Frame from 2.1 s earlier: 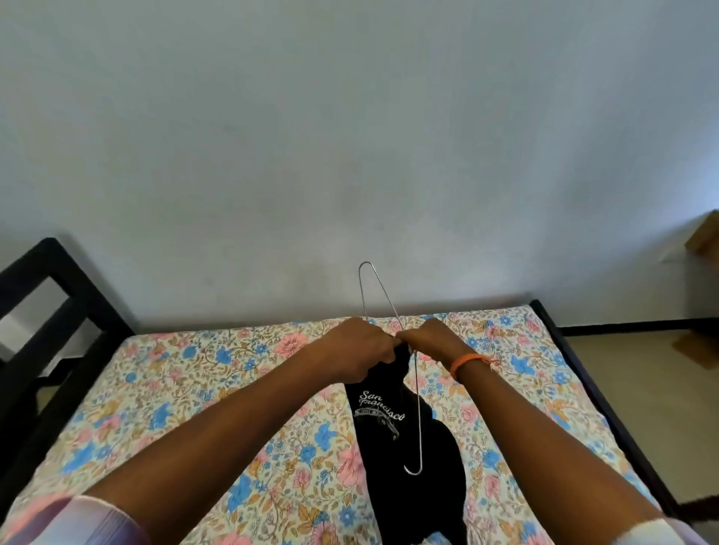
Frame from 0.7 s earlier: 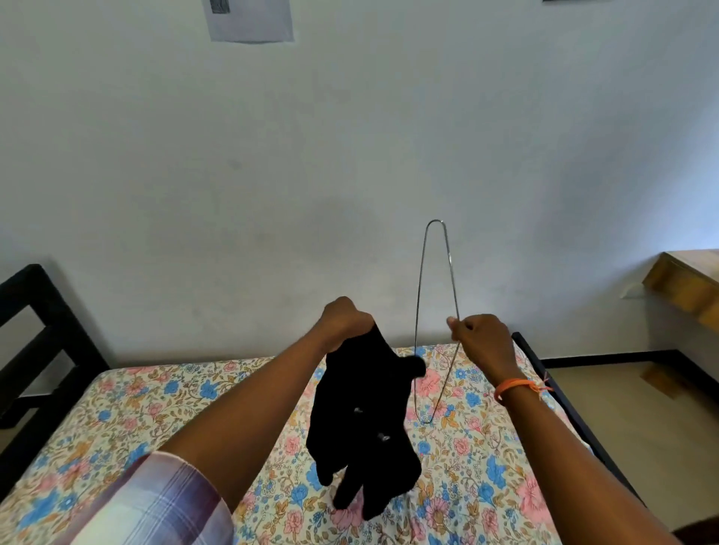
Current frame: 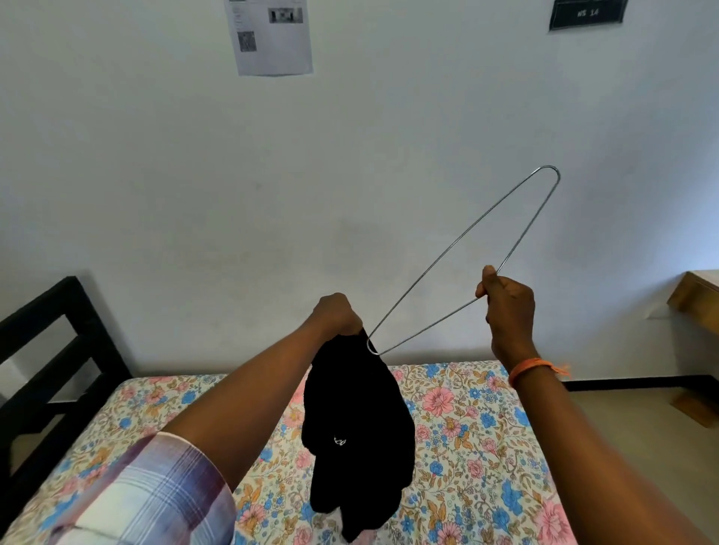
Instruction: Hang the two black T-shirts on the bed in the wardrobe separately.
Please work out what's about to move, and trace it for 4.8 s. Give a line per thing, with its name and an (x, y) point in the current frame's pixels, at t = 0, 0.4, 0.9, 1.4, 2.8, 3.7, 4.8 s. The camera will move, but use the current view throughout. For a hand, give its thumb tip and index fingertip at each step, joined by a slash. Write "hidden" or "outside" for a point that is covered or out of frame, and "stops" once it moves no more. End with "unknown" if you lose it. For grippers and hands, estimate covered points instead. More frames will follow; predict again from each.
black San Francisco T-shirt: (359, 433) (370, 391) (372, 413) (395, 434) (375, 381) (383, 431) (432, 419)
wire hanger: (472, 270) (409, 292) (391, 333) (391, 358) (427, 324) (407, 350) (440, 314)
left hand: (354, 325)/(345, 321) (366, 280)/(362, 286) (355, 278)/(345, 267) (399, 309)/(401, 305) (269, 254)/(278, 268) (341, 289)/(331, 283) (419, 394)/(397, 396)
right hand: (488, 267)/(475, 297) (410, 312)/(423, 341) (399, 350)/(416, 361) (414, 353)/(411, 359) (446, 336)/(455, 334) (408, 352)/(418, 358) (438, 300)/(449, 308)

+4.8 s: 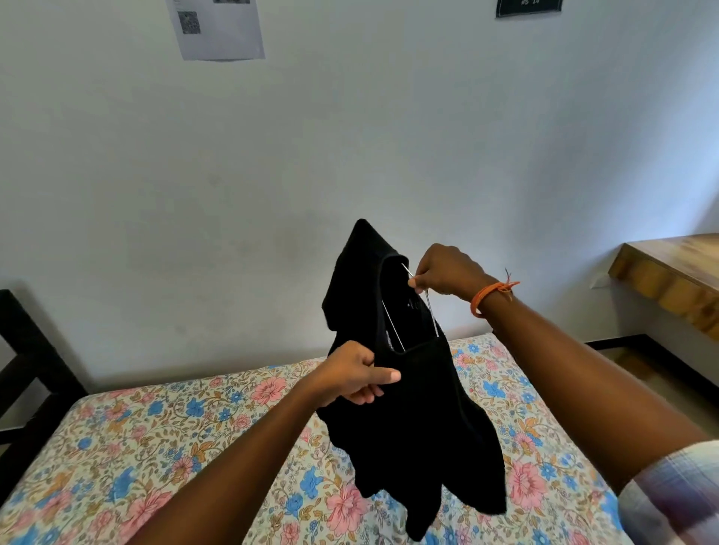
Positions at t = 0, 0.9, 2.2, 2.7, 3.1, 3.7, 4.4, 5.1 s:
black San Francisco T-shirt: (410, 399) (406, 393) (477, 423) (469, 428) (455, 429) (483, 391) (634, 444) hidden
wire hanger: (411, 298) (410, 311) (496, 325) (495, 340) (486, 334) (529, 292) outside hidden
left hand: (396, 376)/(376, 381) (475, 384)/(445, 405) (377, 307)/(383, 304) (389, 317)/(389, 331) (433, 328)/(437, 328) (465, 283)/(468, 286) (617, 314)/(629, 313) unknown
right hand: (408, 284)/(419, 291) (405, 290)/(416, 280) (479, 314)/(485, 311) (487, 333)/(494, 331) (470, 318)/(478, 315) (577, 313)/(577, 326) outside unknown

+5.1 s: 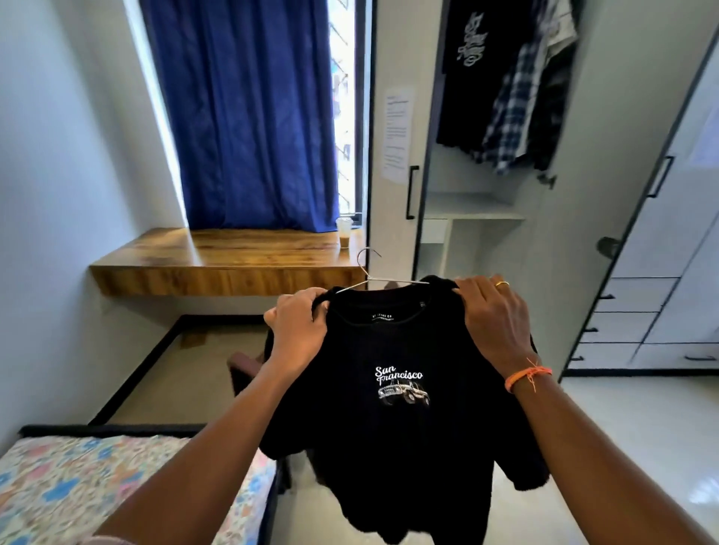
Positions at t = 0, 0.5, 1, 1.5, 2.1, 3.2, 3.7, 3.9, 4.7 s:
black San Francisco T-shirt: (402, 410) (523, 332) (529, 243) (498, 174) (464, 118) (463, 60) (468, 66) (469, 70) (462, 71)
wire hanger: (372, 283) (505, 224) (513, 170) (483, 105) (455, 37) outside stops
left hand: (322, 300)/(328, 290) (489, 256)/(489, 270) (503, 194)/(504, 199) (476, 127)/(479, 130) (446, 64)/(447, 65) (458, 9)/(459, 11) (471, 16)/(473, 21) (476, 28)/(479, 32) (471, 96)/(476, 98)
right hand: (461, 291)/(465, 284) (576, 232)/(582, 228) (564, 171)/(569, 173) (524, 104)/(527, 106) (493, 42)/(494, 43) outside outside (498, 6)/outside (491, 90)/(492, 92)

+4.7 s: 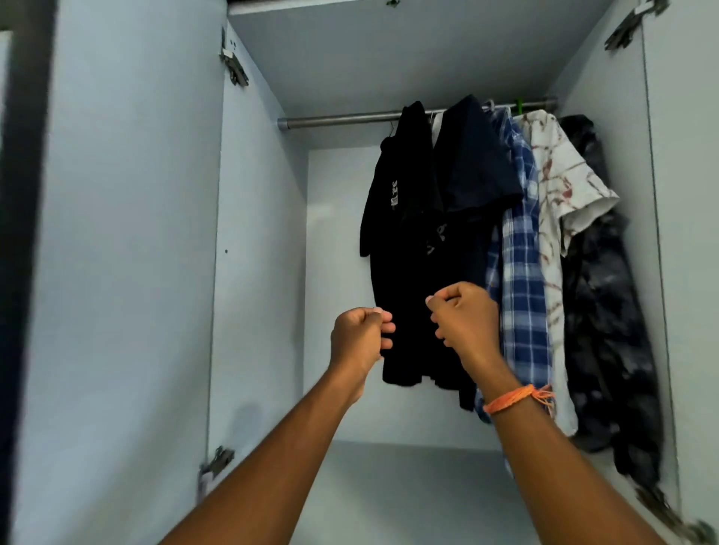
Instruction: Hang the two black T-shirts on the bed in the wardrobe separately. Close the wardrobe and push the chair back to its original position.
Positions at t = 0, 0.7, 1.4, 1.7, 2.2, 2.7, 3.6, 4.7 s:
wardrobe door with paper sheet: (124, 292) (124, 292) outside outside (254, 516) (299, 471) (298, 539) (298, 539)
wardrobe door with keyhole: (688, 270) (688, 270) (688, 270) (688, 270) (688, 270) (688, 270) (688, 270) outside
left hand: (377, 313)/(393, 318) outside outside outside outside (406, 510)/(404, 518) outside outside
right hand: (429, 298)/(432, 304) outside outside outside outside (416, 488)/(410, 485) outside outside

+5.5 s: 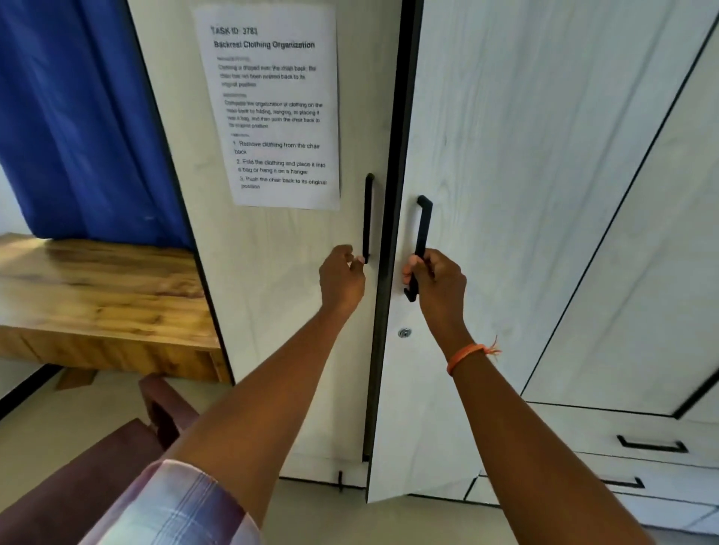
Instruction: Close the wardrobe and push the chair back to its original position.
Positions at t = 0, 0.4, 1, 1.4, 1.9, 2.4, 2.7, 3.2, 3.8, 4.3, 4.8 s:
wardrobe door with paper sheet: (286, 230) (280, 221) (287, 227) (279, 224) (271, 379) stops
wardrobe door with keyhole: (494, 247) (488, 234) (488, 234) (489, 227) (388, 447) stops
maroon plastic chair: (95, 478) (95, 478) (95, 478) (95, 478) (95, 478) (95, 478) (95, 478) (95, 478) (43, 536) (41, 518) (9, 526)
left hand: (357, 258)/(351, 251) (362, 231)/(372, 241) (360, 233)/(370, 240) (365, 228)/(372, 236) (352, 255)/(362, 249) (175, 435)/(169, 430) outside outside outside outside outside
right hand: (417, 257)/(409, 267) (404, 238)/(397, 249) (400, 230)/(394, 240) (397, 223)/(391, 233) (394, 238)/(393, 244) (273, 390)/(284, 378) (167, 461)/(181, 462) (144, 481)/(187, 444) (118, 523)/(130, 513) (112, 521)/(124, 513) (100, 527)/(104, 519)

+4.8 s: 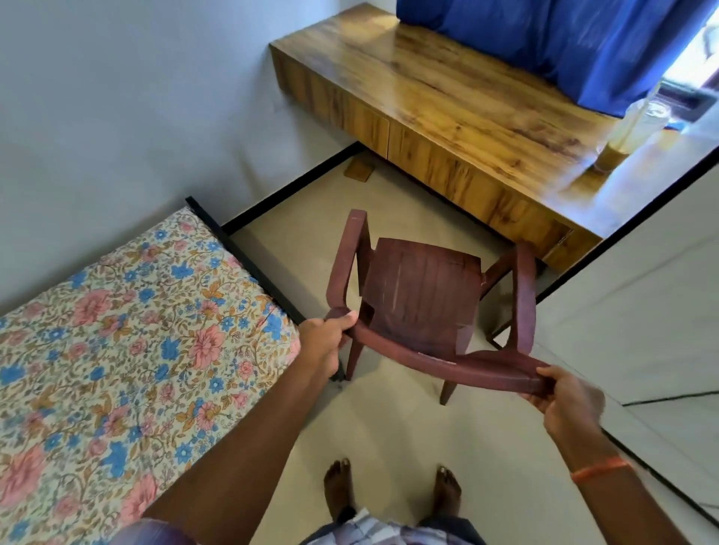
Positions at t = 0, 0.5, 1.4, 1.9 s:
maroon plastic chair: (421, 306) (385, 278) (306, 148) (287, 131)
left hand: (357, 317)/(349, 319) (311, 265)/(305, 266) (251, 179)/(254, 180) (249, 166)/(248, 161)
right hand: (533, 374)/(541, 371) (449, 352)/(455, 350) (330, 228)/(343, 232) (318, 214)/(327, 219)

